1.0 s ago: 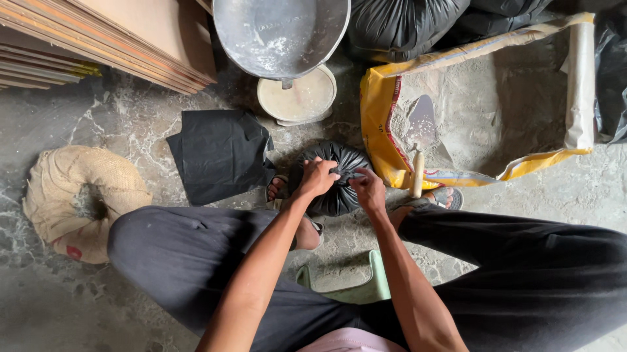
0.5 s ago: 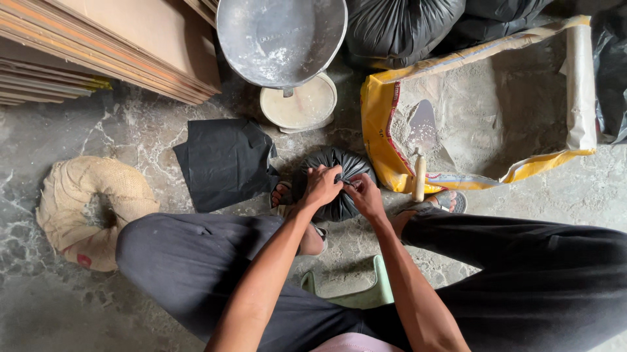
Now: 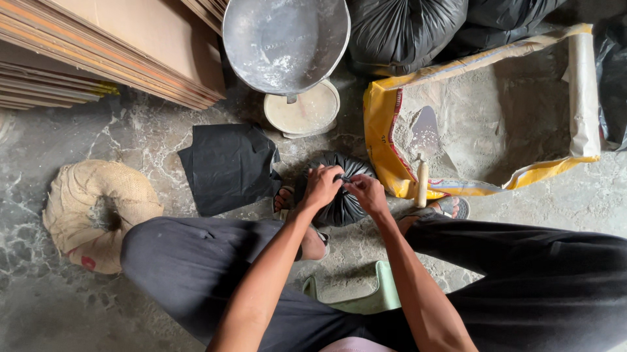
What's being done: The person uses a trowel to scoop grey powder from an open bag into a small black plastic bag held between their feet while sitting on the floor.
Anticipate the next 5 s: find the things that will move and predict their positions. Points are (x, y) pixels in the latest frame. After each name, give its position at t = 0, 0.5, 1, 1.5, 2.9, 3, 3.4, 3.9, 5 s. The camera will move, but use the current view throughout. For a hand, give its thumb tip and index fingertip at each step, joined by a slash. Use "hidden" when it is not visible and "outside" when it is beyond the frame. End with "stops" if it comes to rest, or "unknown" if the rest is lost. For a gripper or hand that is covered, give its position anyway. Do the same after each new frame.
left hand: (341, 181)/(343, 176) (344, 170)/(342, 166) (342, 161)/(341, 164) (342, 158)/(340, 159) (343, 181)/(340, 178) (342, 180)/(339, 179) (344, 182)/(340, 183) (340, 187)/(346, 183) (346, 179)/(348, 180)
right hand: (346, 186)/(349, 179) (355, 182)/(351, 179) (340, 197)/(337, 200) (343, 195)/(338, 201) (343, 183)/(342, 185) stops

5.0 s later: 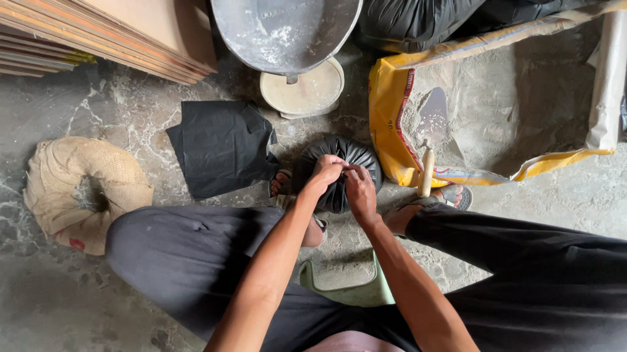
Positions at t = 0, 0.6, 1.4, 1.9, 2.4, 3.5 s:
left hand: (347, 165)/(349, 166) (340, 158)/(339, 157) (340, 150)/(341, 150) (351, 160)/(347, 160) (343, 176)/(342, 172) (341, 172)/(339, 170)
right hand: (347, 176)/(345, 176) (333, 196)/(336, 195) (334, 196)/(334, 191) (344, 178)/(348, 176) (343, 174)/(346, 170) (346, 178)/(348, 166)

